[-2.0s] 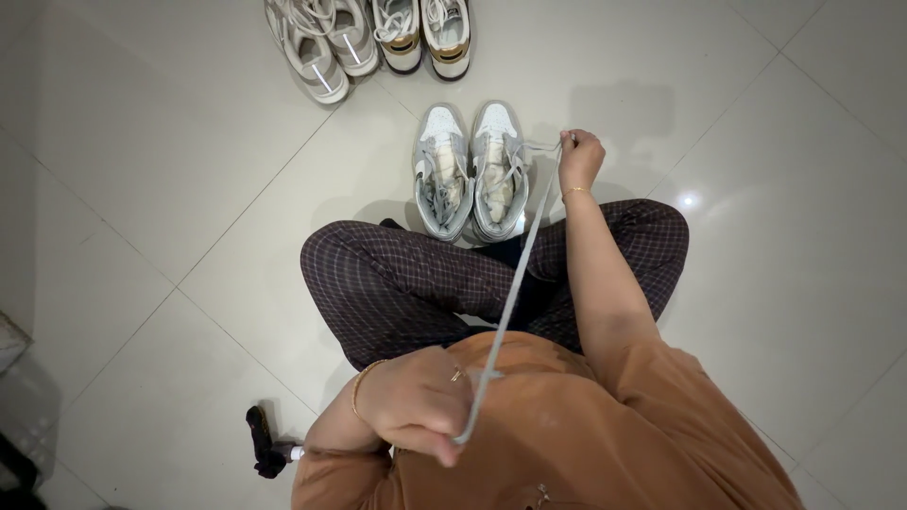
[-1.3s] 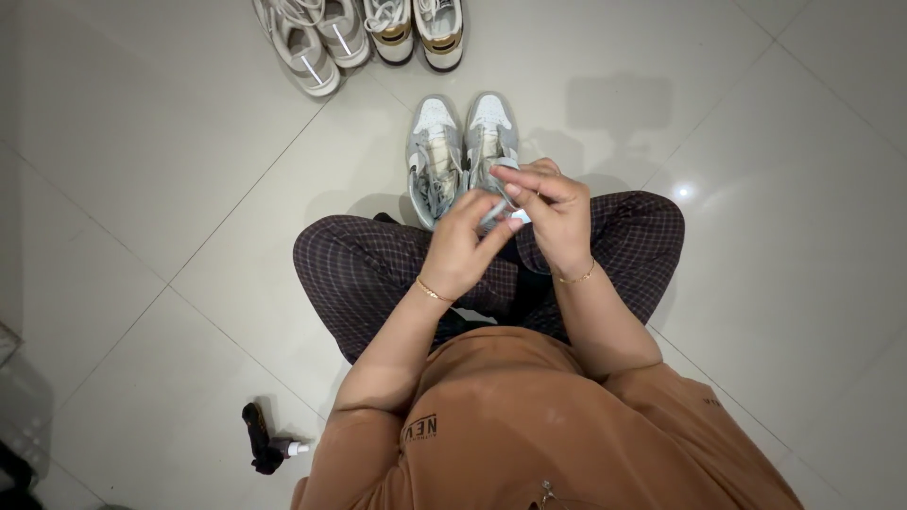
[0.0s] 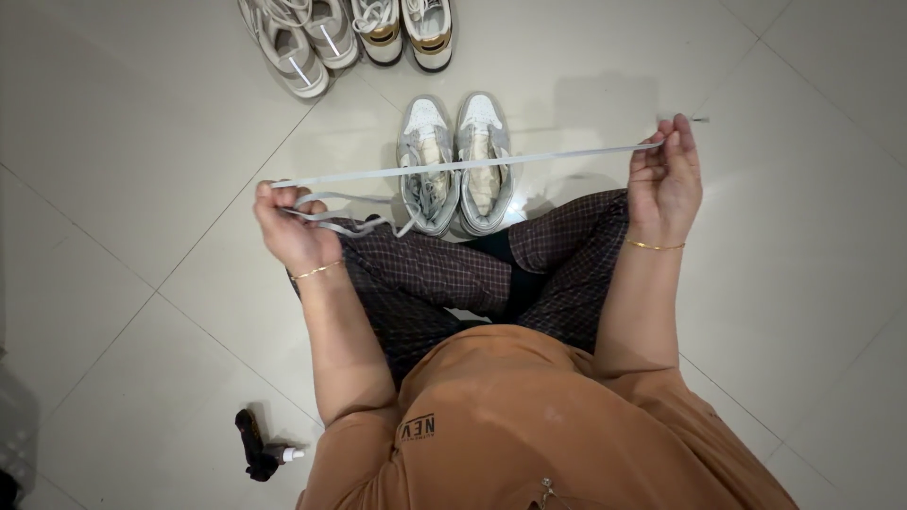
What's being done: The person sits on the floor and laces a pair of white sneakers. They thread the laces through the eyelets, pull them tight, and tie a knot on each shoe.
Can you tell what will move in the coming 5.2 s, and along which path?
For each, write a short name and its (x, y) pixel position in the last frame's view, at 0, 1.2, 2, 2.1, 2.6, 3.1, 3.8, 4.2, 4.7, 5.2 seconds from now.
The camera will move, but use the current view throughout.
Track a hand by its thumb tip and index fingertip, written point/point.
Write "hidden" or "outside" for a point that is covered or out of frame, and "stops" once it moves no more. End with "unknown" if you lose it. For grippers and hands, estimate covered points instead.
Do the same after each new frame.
grey and white high-top sneaker: (483, 163) (483, 163) (483, 163) (483, 163) (483, 163) (488, 156) (493, 160) (521, 151) (493, 189) (487, 207)
grey and white high-top sneaker: (428, 163) (428, 163) (428, 163) (428, 163) (428, 163) (429, 154) (380, 147) stops
light grey shoelace: (425, 170) (505, 217) (478, 104) (496, 116) (493, 114) (468, 135) (459, 81) (530, 24) (470, 178) (483, 193)
left hand: (261, 188)/(275, 196) (516, 188)/(502, 192) (466, 122)/(448, 102) (484, 124)/(476, 107) (500, 130)/(483, 132) (455, 167)/(439, 145) (426, 28)/(426, 25) outside (462, 183)/(458, 182) unknown
right hand: (676, 135)/(679, 120) (525, 199)/(522, 204) (528, 103)/(515, 92) (521, 116)/(515, 108) (517, 117)/(506, 113) (497, 145)/(507, 137) (510, 145)/(515, 139) (549, 136)/(555, 129) (518, 195)/(524, 186) (505, 207)/(514, 191)

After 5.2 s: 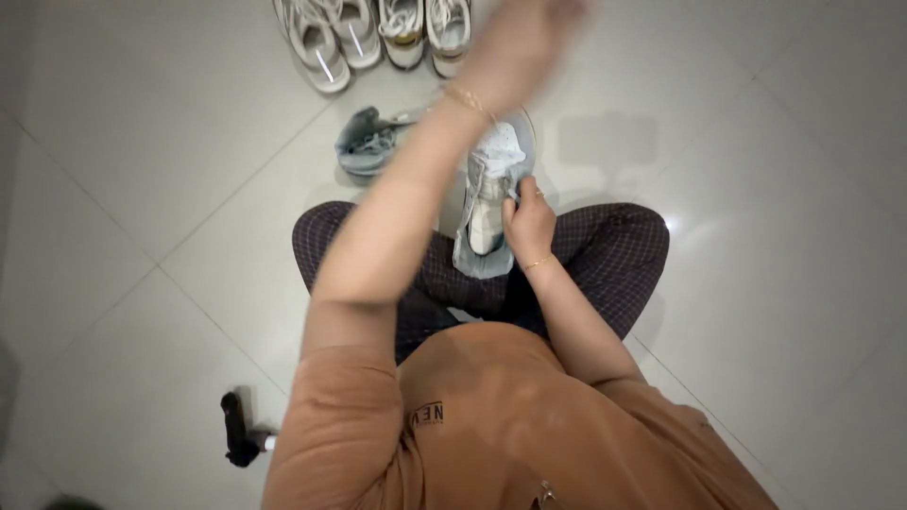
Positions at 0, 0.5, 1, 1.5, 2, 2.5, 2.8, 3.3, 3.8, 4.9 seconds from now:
grey and white high-top sneaker: (492, 191) (501, 177) (497, 204) (497, 180) (500, 163) (501, 169) (502, 165) stops
light grey shoelace: (492, 170) (500, 188) (545, 137) (506, 124) (507, 161) (511, 172) (518, 166) (516, 161) (511, 162) (477, 167)
right hand: (509, 193)/(519, 179) (512, 191)/(524, 175) (512, 184)/(521, 163) (511, 184)/(522, 167) (508, 195)/(520, 173) (529, 195)/(528, 188) (525, 173)/(525, 162) (526, 167)/(529, 163) (519, 166)/(520, 160) (510, 178)/(520, 152)

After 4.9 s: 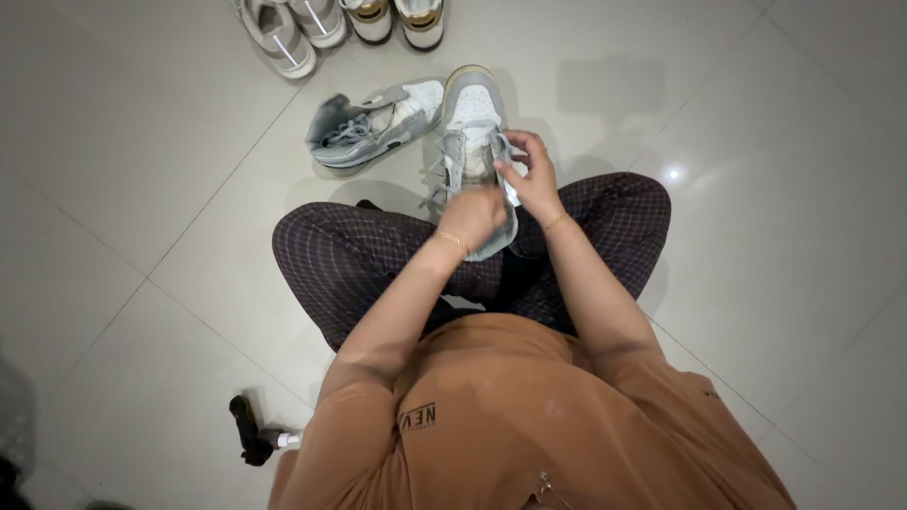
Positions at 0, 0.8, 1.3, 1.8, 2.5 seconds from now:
grey and white high-top sneaker: (476, 159) (490, 155) (483, 157) (462, 140) (469, 139)
grey and white high-top sneaker: (374, 125) (374, 125) (371, 121) (296, 118) (297, 88)
light grey shoelace: (456, 163) (498, 244) (462, 138) (462, 138) (450, 80)
left hand: (502, 209)/(496, 207) (502, 234)/(478, 229) (401, 127)/(395, 114) (327, 122)/(328, 128) (466, 122)/(452, 119)
right hand: (495, 169)/(504, 140) (499, 197)/(497, 190) (498, 182)/(485, 170) (483, 175)/(469, 167) (472, 150)/(478, 156)

